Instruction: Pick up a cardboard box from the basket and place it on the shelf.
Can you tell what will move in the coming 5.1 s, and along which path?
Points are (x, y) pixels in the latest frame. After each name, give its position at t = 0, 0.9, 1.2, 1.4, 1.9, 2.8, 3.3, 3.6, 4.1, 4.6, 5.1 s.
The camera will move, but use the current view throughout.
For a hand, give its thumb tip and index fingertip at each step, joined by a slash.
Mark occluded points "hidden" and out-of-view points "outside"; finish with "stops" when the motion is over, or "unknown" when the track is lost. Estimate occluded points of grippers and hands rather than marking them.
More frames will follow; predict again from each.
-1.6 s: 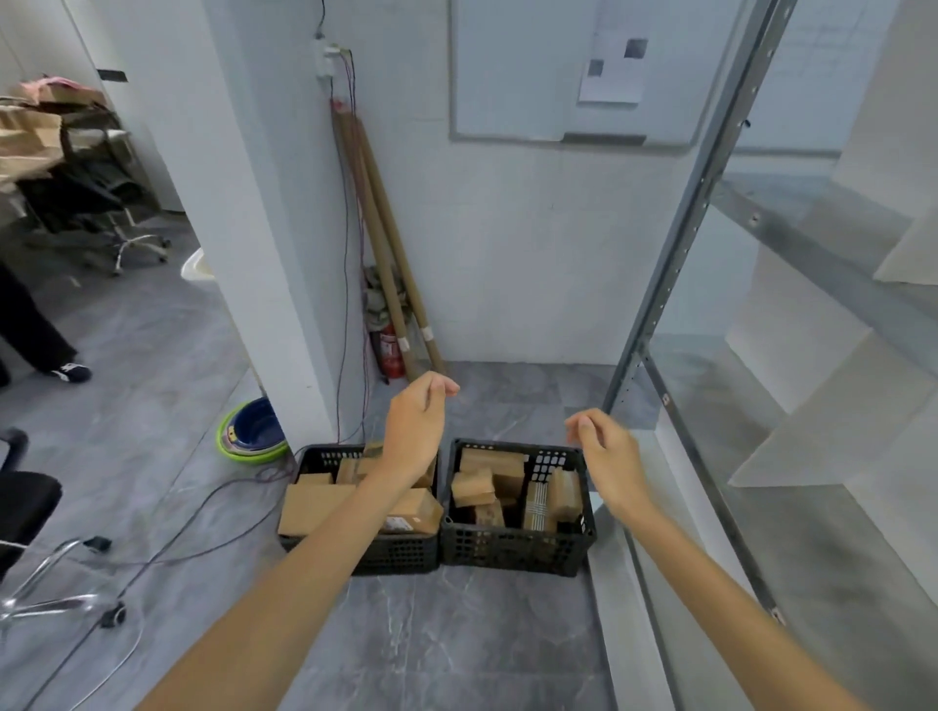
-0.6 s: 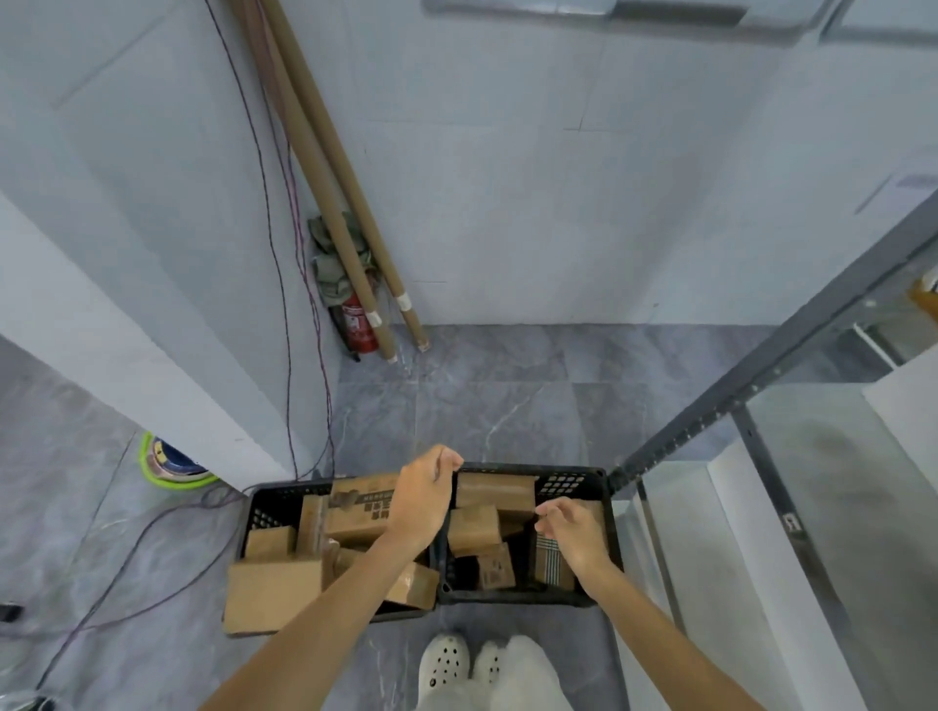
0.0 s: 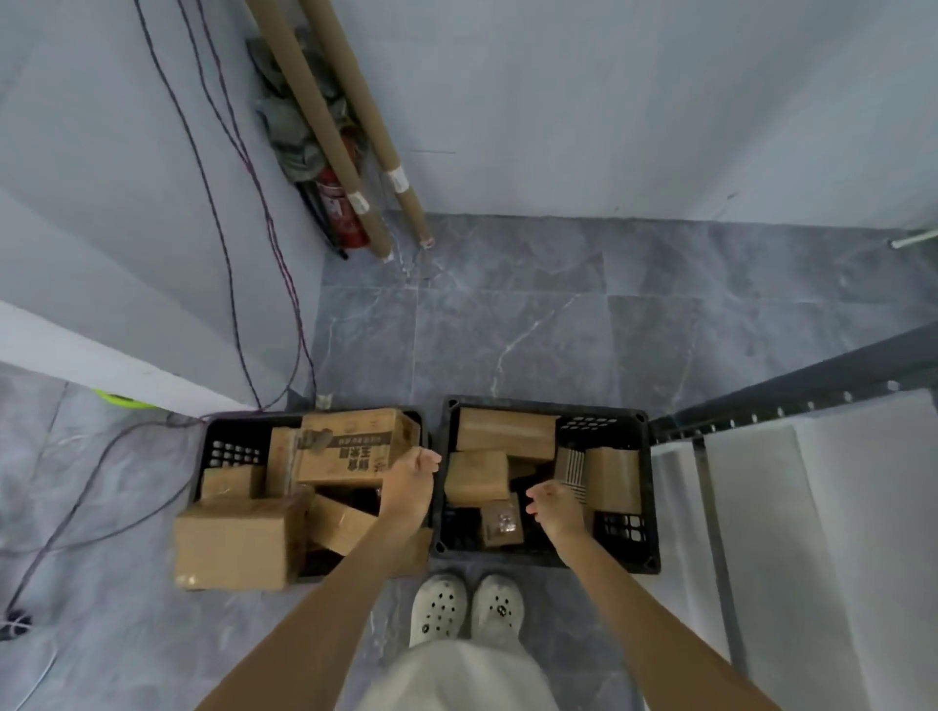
small cardboard box with blue-topped white label: (476, 478) (497, 473) (526, 420) (562, 356) (860, 130) hidden hidden hidden hidden hidden hidden
left hand: (424, 453)/(440, 465) (439, 478)/(447, 474) (463, 406)/(466, 430) (469, 293)/(497, 355) (712, 101)/(648, 35) unknown
right hand: (533, 493)/(525, 499) (517, 476)/(526, 477) (574, 440)/(576, 423) (636, 402)/(649, 357) outside unknown

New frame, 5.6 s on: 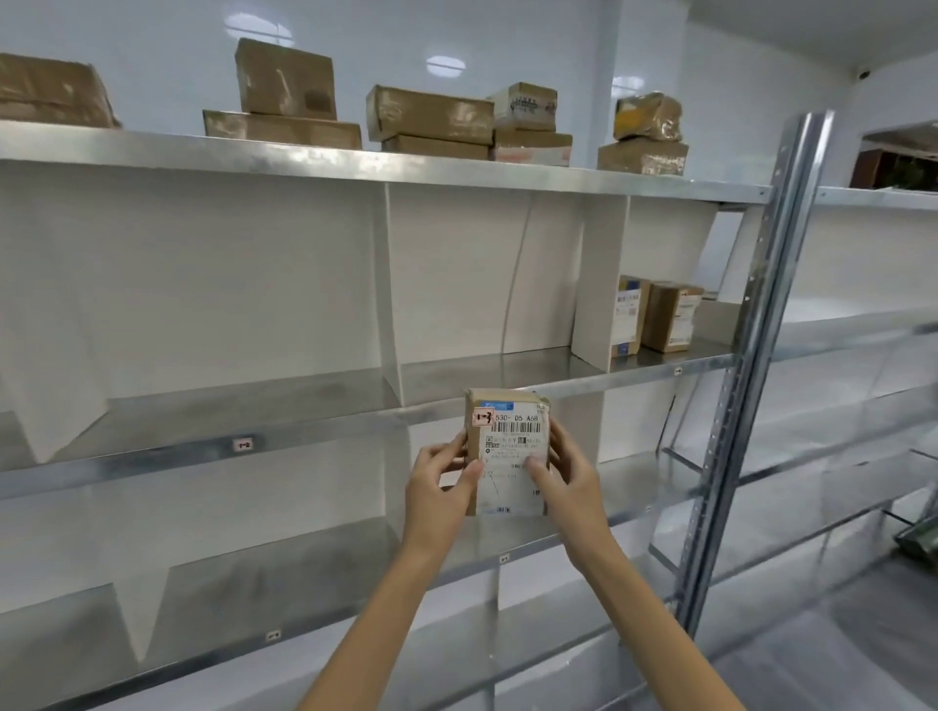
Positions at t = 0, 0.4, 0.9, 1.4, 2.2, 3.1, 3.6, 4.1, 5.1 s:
small cardboard box with blue-topped white label: (507, 453) (521, 381) (487, 347) (469, 352) (444, 342) (429, 353) stops
left hand: (476, 460)/(466, 426) (497, 390)/(487, 366) (464, 359)/(460, 336) (451, 363)/(446, 348) (433, 360)/(410, 343) (233, 526)/(253, 500) outside outside outside
right hand: (526, 454)/(539, 414) (536, 384)/(547, 353) (504, 359)/(508, 330) (485, 363)/(488, 336) (459, 355)/(466, 327) (327, 435)/(317, 399) outside outside outside

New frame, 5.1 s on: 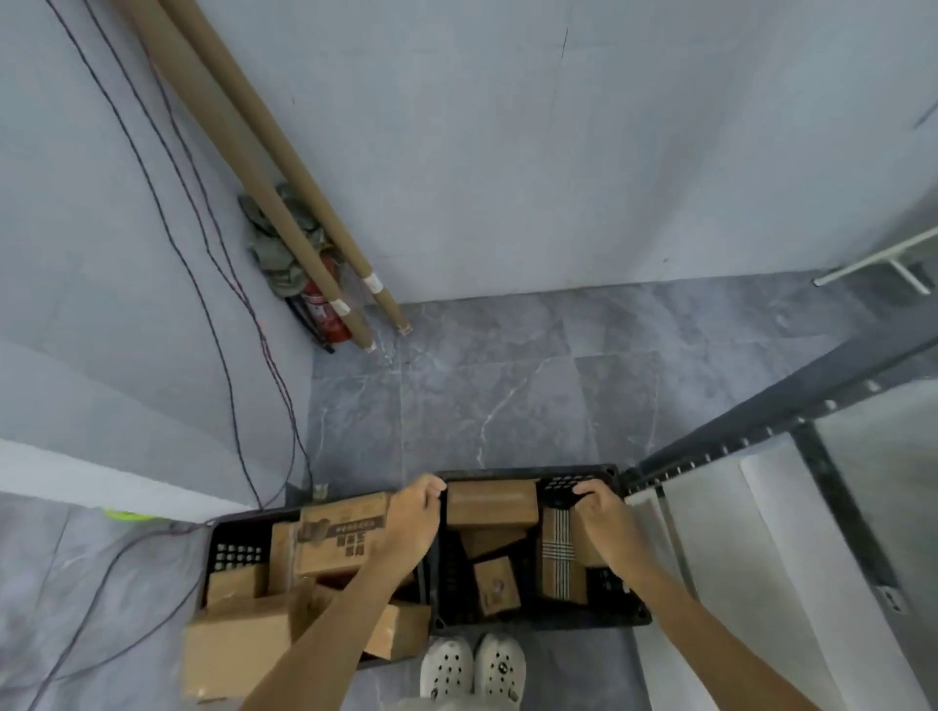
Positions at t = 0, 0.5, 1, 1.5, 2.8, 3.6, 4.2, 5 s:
large long cardboard box with yellow-marked label: (492, 503) (492, 502) (515, 524) (543, 405) hidden hidden hidden hidden
left hand: (432, 487)/(446, 488) (457, 519)/(446, 494) (456, 526)/(460, 512) (450, 396)/(444, 411) unknown
right hand: (584, 501)/(572, 496) (524, 500)/(532, 494) (568, 488)/(576, 505) (661, 422)/(670, 438) unknown

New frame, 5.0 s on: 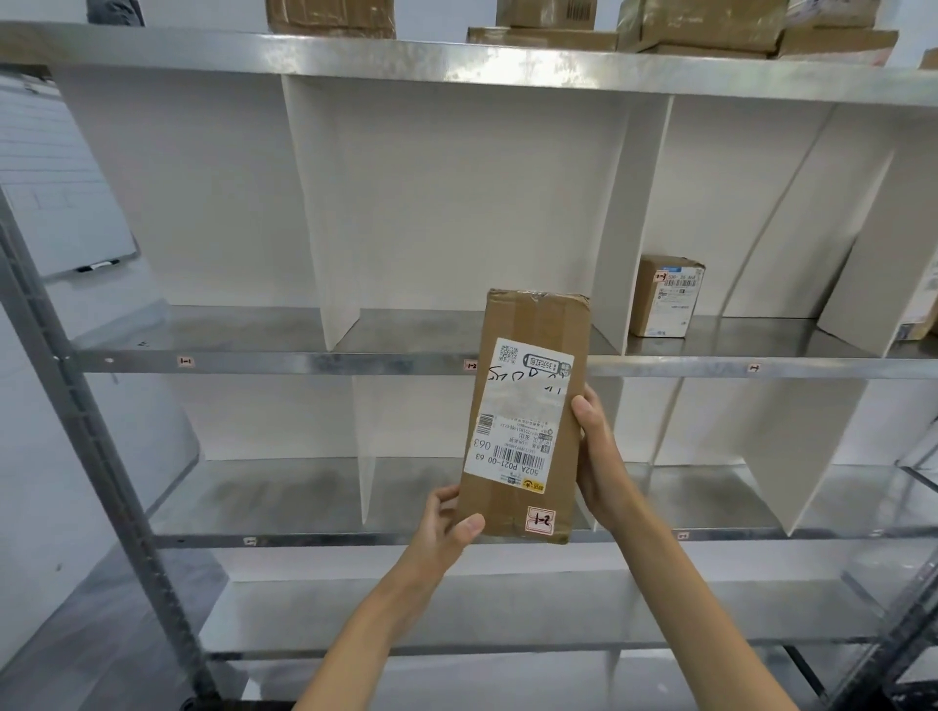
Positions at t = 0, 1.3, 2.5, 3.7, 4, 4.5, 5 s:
large long cardboard box with yellow-marked label: (526, 416) (534, 371) (546, 422) (269, 466) (215, 506) (182, 457) (198, 449)
left hand: (486, 516)/(473, 487) (451, 446)/(430, 415) (511, 391)/(477, 340) (228, 419)/(236, 418) (184, 494)/(189, 478) (125, 453)/(167, 456) (153, 449)/(180, 453)
right hand: (562, 393)/(555, 377) (639, 343)/(605, 346) (589, 434)/(582, 389) (292, 490)/(328, 417) (235, 542)/(268, 465) (200, 479)/(229, 435) (233, 475)/(230, 447)

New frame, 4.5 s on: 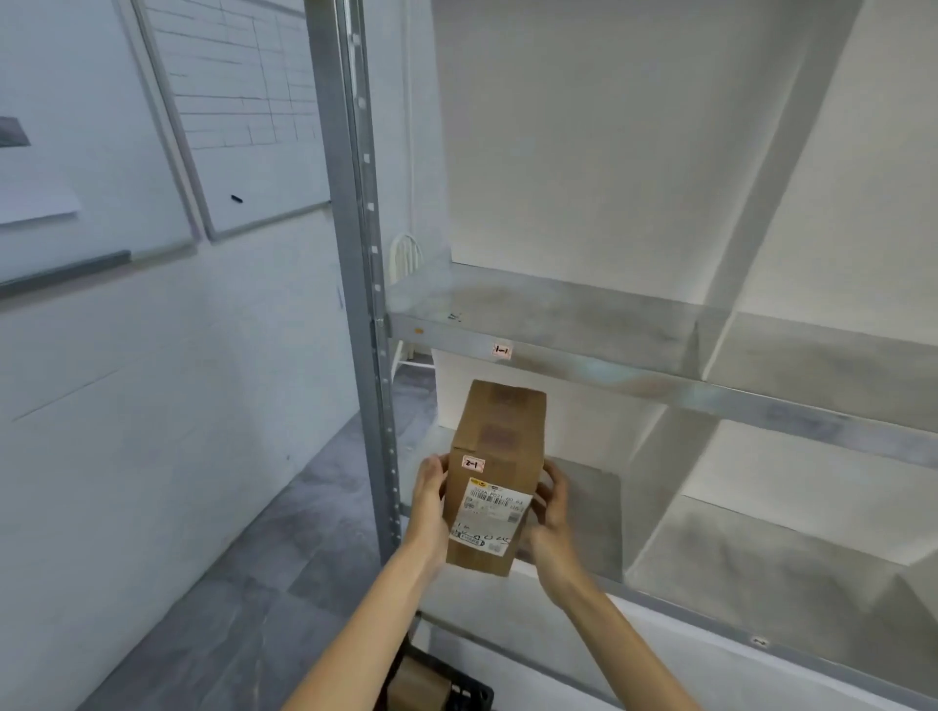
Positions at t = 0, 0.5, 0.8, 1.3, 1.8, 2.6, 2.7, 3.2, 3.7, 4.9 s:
large long cardboard box with yellow-marked label: (492, 476) (469, 440) (467, 432) (467, 428) (490, 441) stops
narrow cardboard box with white label and 2-2 sticker: hidden hidden hidden hidden outside outside outside outside outside (187, 615)
left hand: (434, 454)/(468, 463) (423, 425)/(449, 438) (422, 413)/(446, 424) (420, 413)/(450, 419) (365, 520)/(393, 515) outside outside outside outside (153, 641)/(156, 663)
right hand: (503, 505)/(536, 456) (497, 478)/(498, 444) (493, 463)/(496, 437) (489, 451)/(496, 430) (487, 522)/(479, 500) outside outside outside outside (228, 573)/(246, 568)

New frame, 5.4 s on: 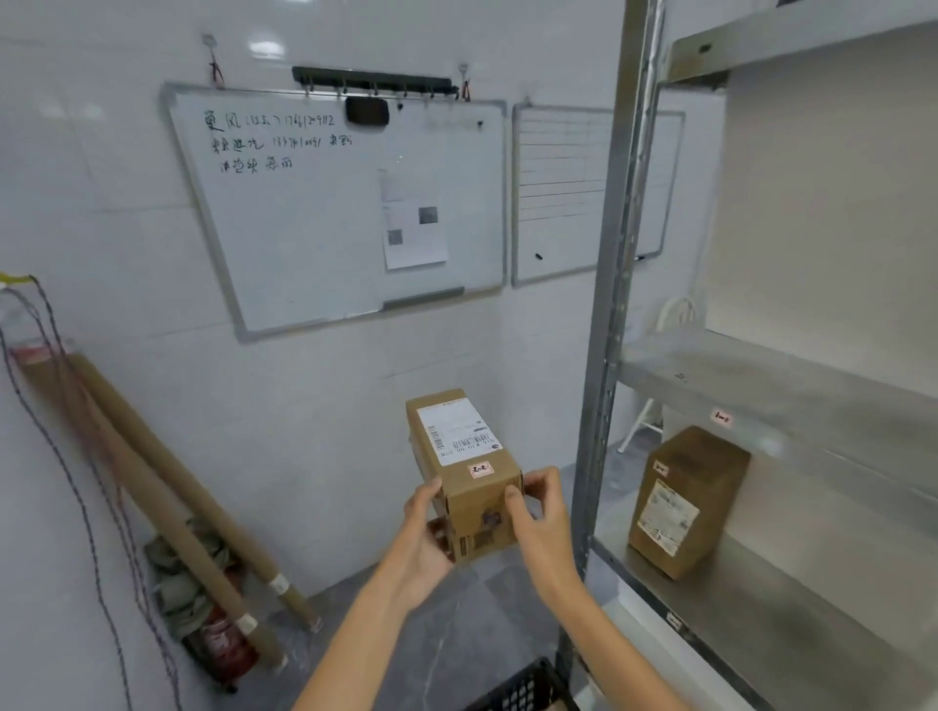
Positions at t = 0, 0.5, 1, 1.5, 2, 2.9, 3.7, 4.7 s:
narrow cardboard box with white label and 2-2 sticker: (465, 472) (592, 511) outside outside hidden hidden outside outside
left hand: (448, 477)/(452, 480) (600, 574)/(541, 510) (795, 604)/(830, 637) outside unknown
right hand: (508, 488)/(514, 489) (644, 558)/(639, 533) outside unknown

